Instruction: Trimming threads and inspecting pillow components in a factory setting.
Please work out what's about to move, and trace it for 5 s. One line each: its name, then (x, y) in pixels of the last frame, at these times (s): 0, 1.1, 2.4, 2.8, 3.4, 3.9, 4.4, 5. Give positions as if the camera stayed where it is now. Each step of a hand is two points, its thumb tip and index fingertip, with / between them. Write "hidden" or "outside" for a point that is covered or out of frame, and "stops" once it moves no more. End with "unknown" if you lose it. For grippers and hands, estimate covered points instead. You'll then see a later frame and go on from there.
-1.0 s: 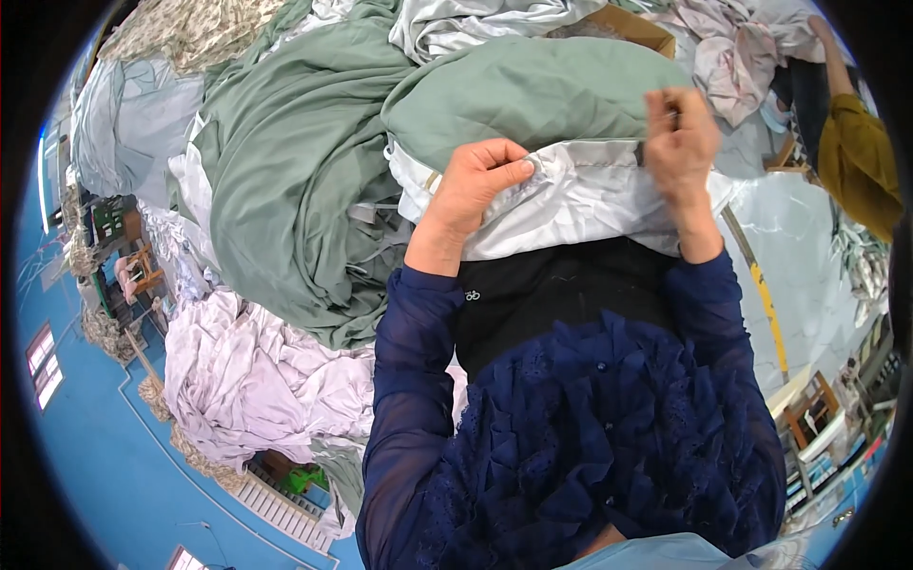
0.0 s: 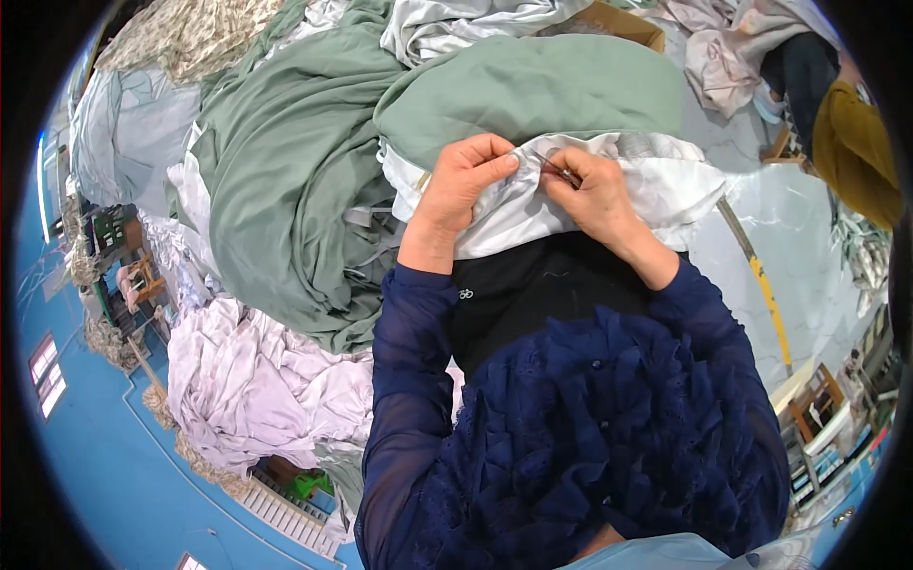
green and white pillowcase: (535, 131) (541, 134) hidden (539, 136) (566, 142) (566, 142) (566, 142) (531, 135)
small thread snips: (558, 170) hidden (707, 3) (710, 30) (688, 10) (715, 21) (739, 126) (688, 140)

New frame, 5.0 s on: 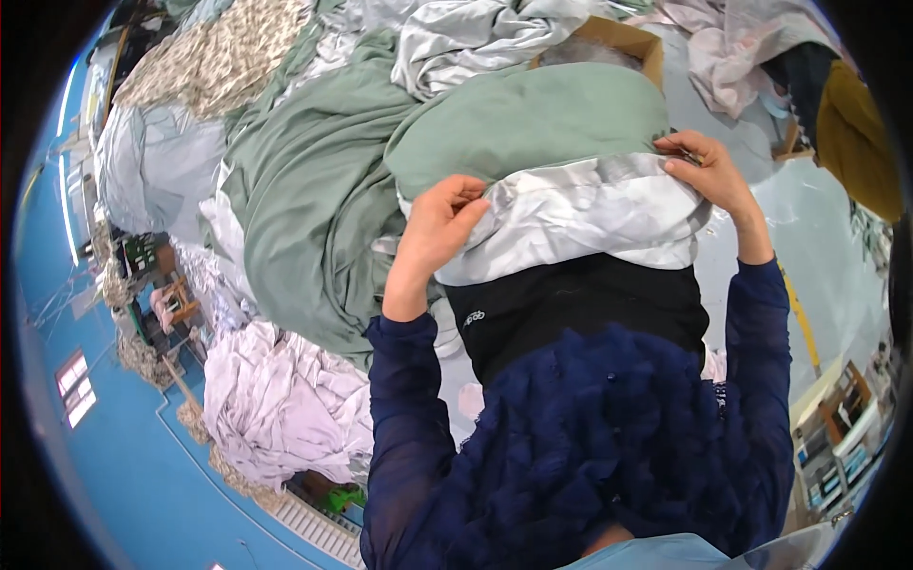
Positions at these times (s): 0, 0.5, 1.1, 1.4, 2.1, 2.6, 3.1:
green and white pillowcase: (539, 160) (538, 165) (541, 178) (544, 172) (540, 169) (544, 174) (540, 164)
small thread snips: (683, 154) (709, 172) (731, 216) (732, 225) (541, 256) (681, 23) (562, 260)
left hand: (487, 201)/(486, 190) (467, 227)/(461, 219) (461, 283)/(465, 279) (526, 305)/(534, 290) (532, 263)/(541, 265) (528, 264)/(543, 270) (487, 289)/(488, 280)
right hand: (668, 163)/(661, 147) (690, 188)/(693, 177) (729, 217)/(724, 206) (725, 223)/(723, 214) (551, 255)/(538, 246) (657, 30)/(653, 18) (564, 271)/(544, 239)

